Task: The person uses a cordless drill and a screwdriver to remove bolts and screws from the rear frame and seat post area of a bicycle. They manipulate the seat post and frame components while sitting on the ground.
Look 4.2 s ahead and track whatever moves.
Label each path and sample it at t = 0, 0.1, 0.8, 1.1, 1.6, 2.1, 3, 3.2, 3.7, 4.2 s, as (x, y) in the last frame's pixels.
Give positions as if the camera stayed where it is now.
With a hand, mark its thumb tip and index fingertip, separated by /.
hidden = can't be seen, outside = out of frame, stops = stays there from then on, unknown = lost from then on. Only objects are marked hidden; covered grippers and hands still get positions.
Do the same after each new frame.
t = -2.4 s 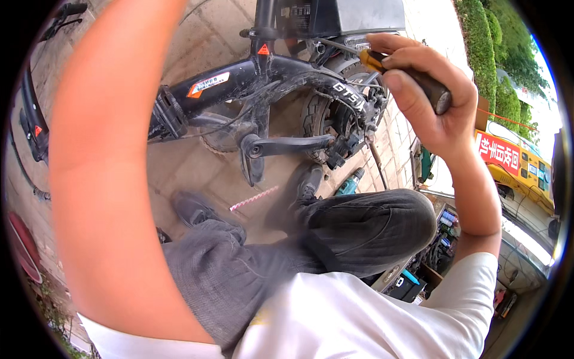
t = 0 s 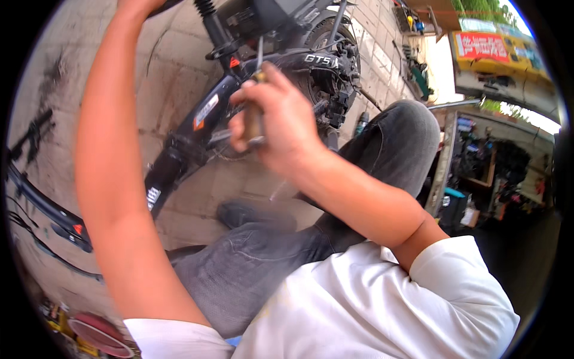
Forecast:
screwdriver with black and yellow handle: (258, 81) (251, 83) (252, 107) (243, 100) (214, 103) (209, 93) (186, 96) (222, 118) (180, 105) (169, 102)
left hand: outside outside (264, 122)/(235, 107) (258, 114)/(231, 100) (226, 116)/(207, 98) (216, 110)/(204, 83) (196, 113)/(185, 91) (229, 130)/(210, 106) (189, 122)/(177, 101) (170, 119)/(166, 95)
right hand: (240, 83)/(255, 63) (238, 82)/(247, 63) outside outside outside outside outside outside outside outside

